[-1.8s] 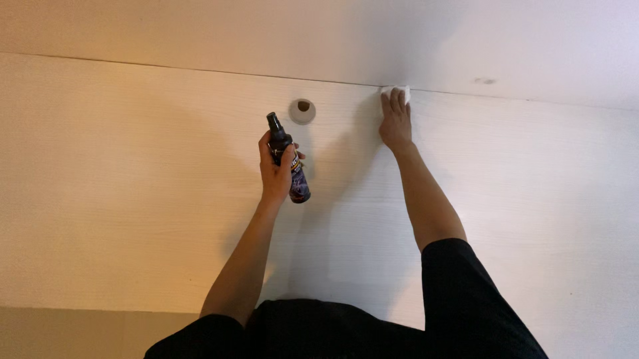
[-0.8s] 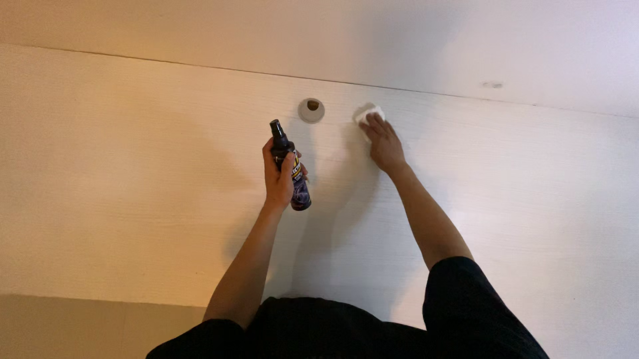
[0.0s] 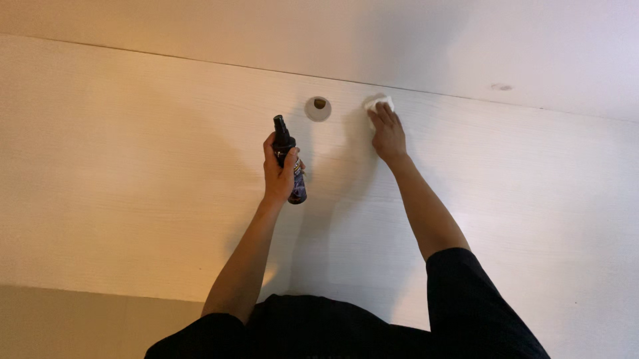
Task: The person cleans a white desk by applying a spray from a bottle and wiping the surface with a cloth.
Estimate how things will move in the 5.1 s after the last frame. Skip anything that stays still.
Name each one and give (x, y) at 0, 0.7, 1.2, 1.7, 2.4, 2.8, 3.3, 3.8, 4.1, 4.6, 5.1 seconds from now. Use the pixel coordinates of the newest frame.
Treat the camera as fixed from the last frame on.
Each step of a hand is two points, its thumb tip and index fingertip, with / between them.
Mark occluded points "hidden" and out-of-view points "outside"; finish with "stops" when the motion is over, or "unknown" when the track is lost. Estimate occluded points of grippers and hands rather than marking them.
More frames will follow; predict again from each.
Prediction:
white folded cloth: (379, 107) (382, 104) (355, 110) (359, 95) (350, 94) (364, 116) (381, 99) (364, 109) (393, 103) (380, 105) (395, 123)
left hand: (294, 151)/(280, 133) (293, 153)/(279, 135) (291, 154)/(278, 134) (293, 156)/(279, 138) (293, 156)/(280, 137) (294, 155)/(280, 136) (296, 154)/(282, 136) (301, 156)/(288, 137) (299, 155)/(285, 135) (307, 155)/(294, 136) (310, 151)/(297, 132)
right hand: (382, 128)/(370, 110) (382, 127)/(372, 105) (358, 135)/(346, 117) (356, 117)/(349, 97) (353, 117)/(342, 97) (363, 140)/(353, 121) (383, 123)/(371, 103) (369, 132)/(355, 114) (397, 128)/(384, 108) (388, 131)/(373, 111) (397, 147)/(388, 126)

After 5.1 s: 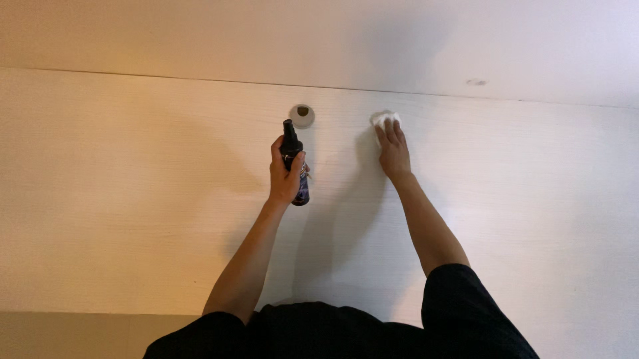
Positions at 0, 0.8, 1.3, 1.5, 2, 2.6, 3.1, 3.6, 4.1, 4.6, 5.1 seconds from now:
dark spray bottle: (296, 165) (300, 169) (296, 169) (302, 169) (299, 169) (300, 172) (300, 173) (298, 177) (296, 193) (300, 274) (272, 329)
white folded cloth: (385, 122) (392, 121) (419, 113) (408, 121) (427, 107) (426, 106) (422, 116) (437, 117) (419, 175) (365, 267) (347, 319)
left hand: (303, 154)/(289, 136) (307, 159)/(295, 141) (303, 159)/(290, 140) (309, 159)/(297, 140) (305, 159)/(292, 140) (307, 163)/(294, 145) (308, 165)/(297, 147) (306, 169)/(294, 151) (304, 182)/(292, 163) (306, 255)/(294, 237) (281, 305)/(257, 292)
right hand: (390, 146)/(379, 126) (396, 143)/(384, 125) (419, 137)/(410, 114) (407, 141)/(399, 122) (429, 133)/(420, 110) (429, 131)/(418, 108) (424, 139)/(413, 119) (436, 141)/(428, 116) (429, 191)/(417, 171) (368, 271)/(365, 256) (363, 317)/(348, 298)

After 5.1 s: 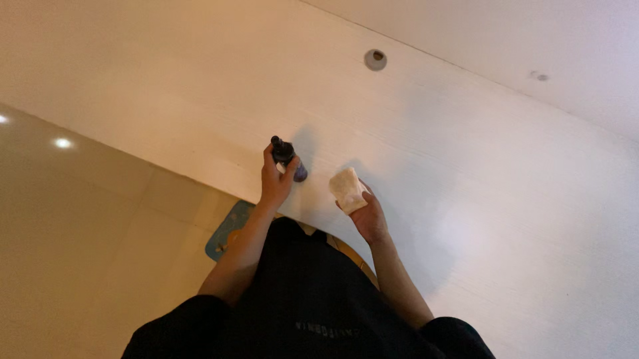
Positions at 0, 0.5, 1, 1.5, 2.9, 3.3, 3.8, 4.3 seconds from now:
dark spray bottle: (289, 160) (255, 137) (249, 118) (249, 113) (226, 106) stops
white folded cloth: (348, 190) (332, 193) (329, 193) (338, 203) (408, 232) (395, 234) (396, 256) (413, 289)
left hand: (297, 158)/(279, 141) (268, 139)/(246, 123) (264, 119)/(238, 103) (262, 120)/(232, 98) (328, 207)/(334, 204) (313, 196)/(312, 176) (308, 207)/(315, 194) (292, 205)/(292, 202)
right hand: (364, 191)/(354, 177) (337, 195)/(334, 186) (334, 195)/(333, 185) (346, 207)/(341, 196) (404, 237)/(413, 222) (376, 234)/(400, 222) (395, 270)/(388, 246) (416, 305)/(411, 281)

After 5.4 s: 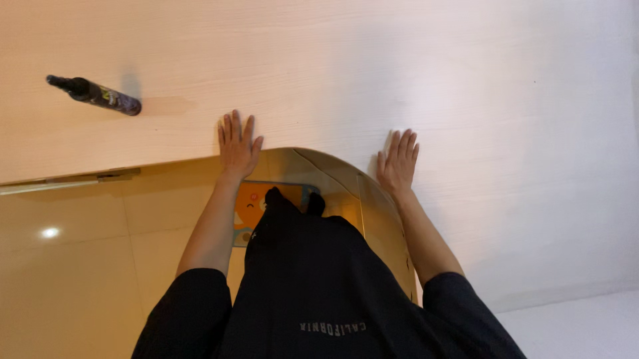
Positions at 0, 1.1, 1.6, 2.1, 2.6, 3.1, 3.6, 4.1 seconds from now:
white folded cloth: hidden hidden (350, 121) (347, 117) (345, 112) (343, 109) (342, 105) hidden
right hand: (381, 150)/(400, 130) (367, 154)/(383, 135) (329, 132)/(343, 109) (384, 144)/(400, 125) (326, 124)/(339, 102) (381, 140)/(394, 120) (322, 120)/(336, 96) (363, 140)/(373, 116)

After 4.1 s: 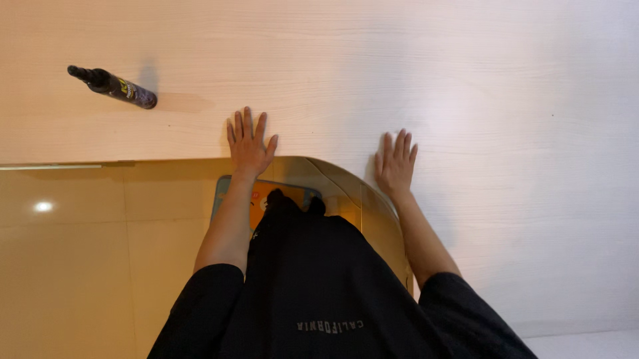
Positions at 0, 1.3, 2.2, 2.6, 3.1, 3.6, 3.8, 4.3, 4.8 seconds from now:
white folded cloth: hidden (349, 106) (344, 100) (324, 100) (301, 101) (350, 109) (334, 82) (303, 132) (343, 85)
left hand: (275, 137)/(262, 114) (270, 134)/(259, 112) (275, 133)/(263, 108) (276, 131)/(262, 104) (274, 125)/(262, 102) (269, 122)/(262, 100) stops
right hand: (378, 153)/(390, 131) (331, 120)/(342, 96) (328, 113)/(337, 88) (341, 139)/(350, 116) (288, 119)/(293, 92) (336, 127)/(343, 102) (319, 99)/(328, 71) (293, 149)/(290, 124) (328, 102)/(335, 76)

